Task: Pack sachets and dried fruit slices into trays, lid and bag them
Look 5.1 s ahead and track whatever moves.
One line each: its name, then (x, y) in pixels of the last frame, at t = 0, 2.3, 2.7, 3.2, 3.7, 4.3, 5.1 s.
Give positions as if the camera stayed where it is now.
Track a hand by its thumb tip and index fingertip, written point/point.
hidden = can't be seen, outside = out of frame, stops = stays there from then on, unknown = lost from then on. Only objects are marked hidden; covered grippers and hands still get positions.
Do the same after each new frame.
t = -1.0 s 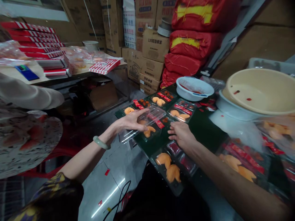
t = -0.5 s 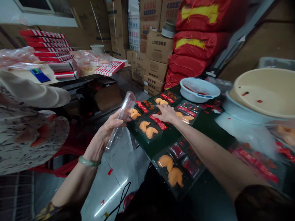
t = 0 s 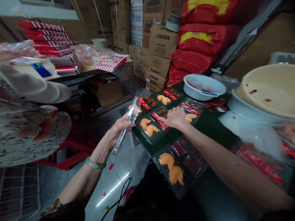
stack of clear plastic lids: (127, 124) (130, 130) (114, 87) (131, 96) (131, 97) (127, 97) (122, 98)
clear plastic lid: (154, 124) (158, 135) stops
clear plastic lid: hidden (134, 123) (143, 92) (142, 101) (140, 106) stops
left hand: (129, 123)/(134, 112) (129, 131)/(140, 117) (116, 89)/(117, 81) (134, 93)/(139, 93) (137, 98)/(141, 96) unknown
right hand: (158, 117)/(169, 112) (129, 138)/(130, 143) (153, 97)/(156, 98) (152, 104)/(154, 106) (145, 106)/(143, 109) (154, 112)/(158, 109) (144, 113)/(150, 103)

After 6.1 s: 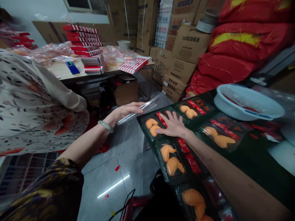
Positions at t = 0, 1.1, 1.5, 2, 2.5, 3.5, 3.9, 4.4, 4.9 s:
stack of clear plastic lids: (138, 110) (165, 127) (169, 125) (182, 127) (244, 96) stops
clear plastic lid: (159, 123) (176, 123) stops
clear plastic lid: hidden (186, 128) (198, 131) (225, 138) outside (200, 108) (197, 109) stops
left hand: (141, 110)/(149, 104) (168, 114)/(185, 136) (176, 112)/(201, 134) (221, 130)/(223, 120) (285, 104)/(268, 84) (199, 99)/(194, 99) (195, 104)/(194, 102) (198, 105)/(199, 104) (220, 127)/(221, 125)
right hand: (155, 130)/(160, 114) (181, 125)/(176, 136) (188, 129)/(185, 140) (217, 137)/(221, 139) unknown

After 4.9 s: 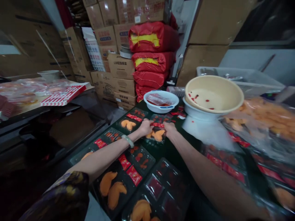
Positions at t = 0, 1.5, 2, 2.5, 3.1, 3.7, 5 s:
lidded tray of fruit slices and sachets: (158, 128) hidden outside outside (240, 187) outside hidden
clear plastic bag: hidden (209, 131) (213, 136) (212, 136) (219, 137) (247, 164) outside
left hand: (153, 127)/(154, 125) (197, 127)/(194, 128) (198, 147)/(199, 145) (216, 132)/(203, 135) (220, 139)/(210, 138) (241, 170)/(231, 168) outside

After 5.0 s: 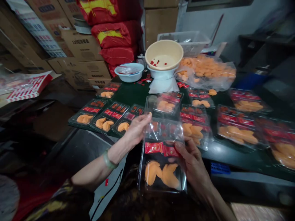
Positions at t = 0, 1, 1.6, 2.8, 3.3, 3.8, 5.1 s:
lidded tray of fruit slices and sachets: (162, 157) (140, 95) (134, 89) (132, 91) stops
lidded tray of fruit slices and sachets: (167, 103) (167, 103) (167, 103) (166, 97) (167, 96) (190, 97) (175, 121)
clear plastic bag: (162, 126) (139, 93) (134, 88) (132, 90) stops
clear plastic bag: hidden hidden hidden hidden hidden (162, 84) (167, 92)
left hand: (152, 115)/(151, 118) (133, 92)/(137, 91) (127, 93)/(126, 95) (164, 95)/(159, 97) (163, 94)/(158, 98) (156, 92)/(156, 94) (161, 98)/(160, 99)
right hand: (176, 143)/(179, 139) (141, 99)/(143, 95) (131, 95)/(131, 96) (175, 95)/(179, 95) (174, 91)/(173, 90) (193, 89)/(191, 90) (176, 108)/(174, 102)

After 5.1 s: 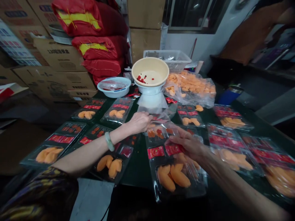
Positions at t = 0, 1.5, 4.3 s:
lidded tray of fruit slices and sachets: (170, 161) (152, 175) (117, 110)
clear plastic bag: (158, 115) (152, 168) (117, 109)
left hand: (151, 122)/(150, 122) (128, 198)/(139, 191) (148, 127)/(152, 123)
right hand: (169, 138)/(166, 126) (171, 214)/(182, 184) (159, 113)/(159, 115)

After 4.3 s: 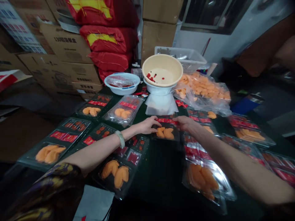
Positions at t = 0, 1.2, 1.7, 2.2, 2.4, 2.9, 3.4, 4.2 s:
lidded tray of fruit slices and sachets: (165, 128) (169, 141) (173, 157) (175, 178) (178, 184) (179, 195) (170, 211) (161, 173)
clear plastic bag: (161, 104) (162, 106) (163, 109) (167, 125) (171, 137) (178, 141) (172, 161) (160, 173)
left hand: (157, 131)/(161, 127) (163, 110)/(156, 110) (169, 118)/(163, 119) (178, 138)/(172, 138) (180, 151)/(173, 150) (156, 150)/(161, 153) (144, 174)/(141, 164) (152, 193)/(154, 196)
right hand: (169, 116)/(169, 118) (171, 126)/(173, 124) (177, 139)/(178, 127) (184, 159)/(186, 142) (190, 167)/(187, 146) (199, 187)/(197, 160) (195, 206)/(198, 191) outside/(186, 212)

